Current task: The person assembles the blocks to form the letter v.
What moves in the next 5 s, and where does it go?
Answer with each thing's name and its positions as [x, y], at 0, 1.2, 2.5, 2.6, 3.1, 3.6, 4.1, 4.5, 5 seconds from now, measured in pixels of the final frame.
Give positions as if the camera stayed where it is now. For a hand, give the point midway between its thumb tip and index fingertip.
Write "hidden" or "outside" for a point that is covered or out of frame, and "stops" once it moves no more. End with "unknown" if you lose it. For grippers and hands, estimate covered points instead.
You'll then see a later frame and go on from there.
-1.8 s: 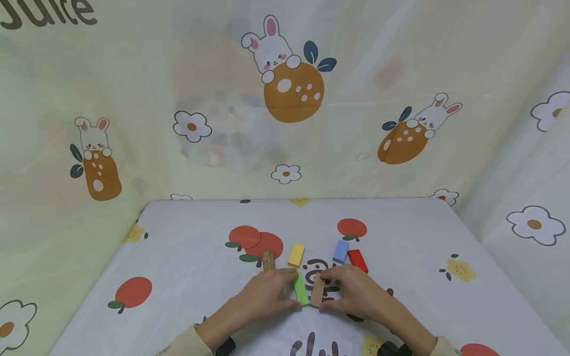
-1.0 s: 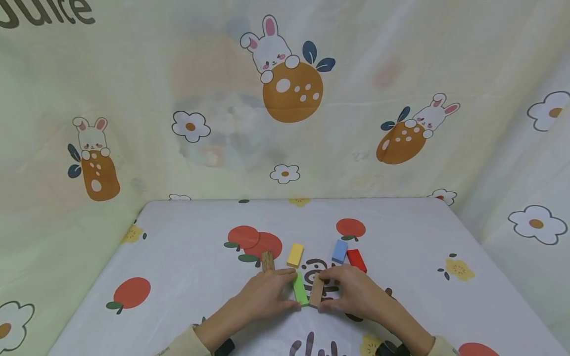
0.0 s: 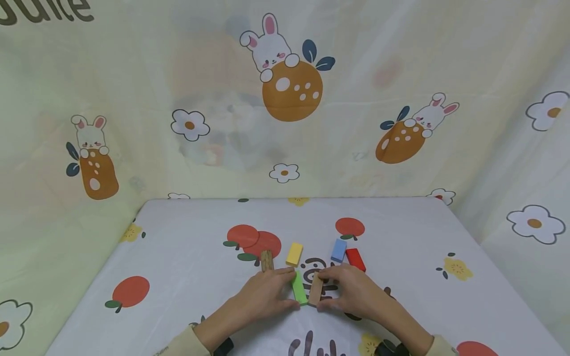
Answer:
left hand: [309, 287] [308, 287] [319, 302] [320, 307] [322, 315] [321, 317] unknown
right hand: [325, 289] [325, 289] [340, 264] [342, 261] [350, 249] stops

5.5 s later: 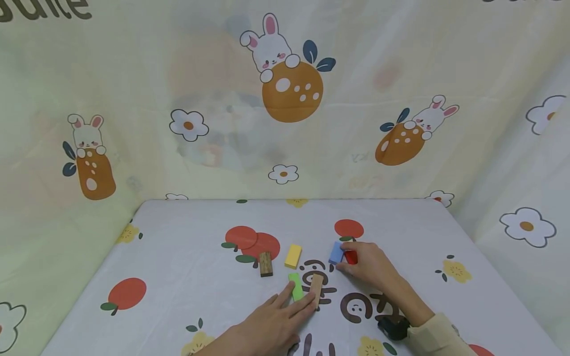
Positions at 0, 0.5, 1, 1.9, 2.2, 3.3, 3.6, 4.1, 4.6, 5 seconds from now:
blue block: [337, 253] [332, 255] [327, 259] [325, 260] [325, 260] [321, 262] stops
right hand: [346, 256] [341, 257] [336, 260] [335, 259] [334, 258] [330, 262] stops

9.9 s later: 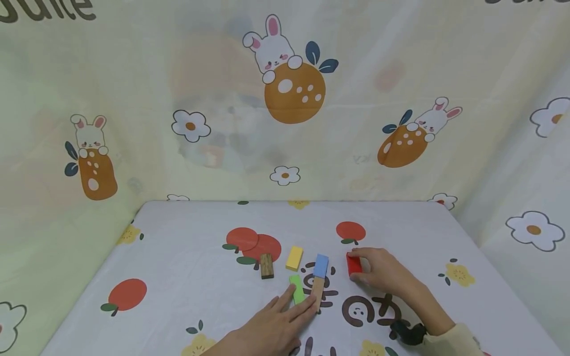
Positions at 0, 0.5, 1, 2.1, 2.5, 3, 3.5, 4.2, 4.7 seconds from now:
red block: [354, 264] [349, 262] [345, 258] [334, 253] [334, 252] [333, 248] [329, 245] [324, 244] [323, 244]
right hand: [356, 264] [351, 262] [347, 257] [337, 253] [337, 252] [337, 248] [334, 243] [329, 242] [328, 243]

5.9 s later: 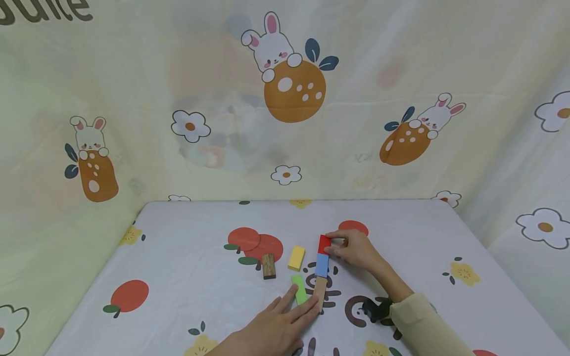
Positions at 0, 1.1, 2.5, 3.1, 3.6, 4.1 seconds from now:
right hand: [334, 242] [337, 243] [337, 244] [336, 244] [336, 242] [326, 251]

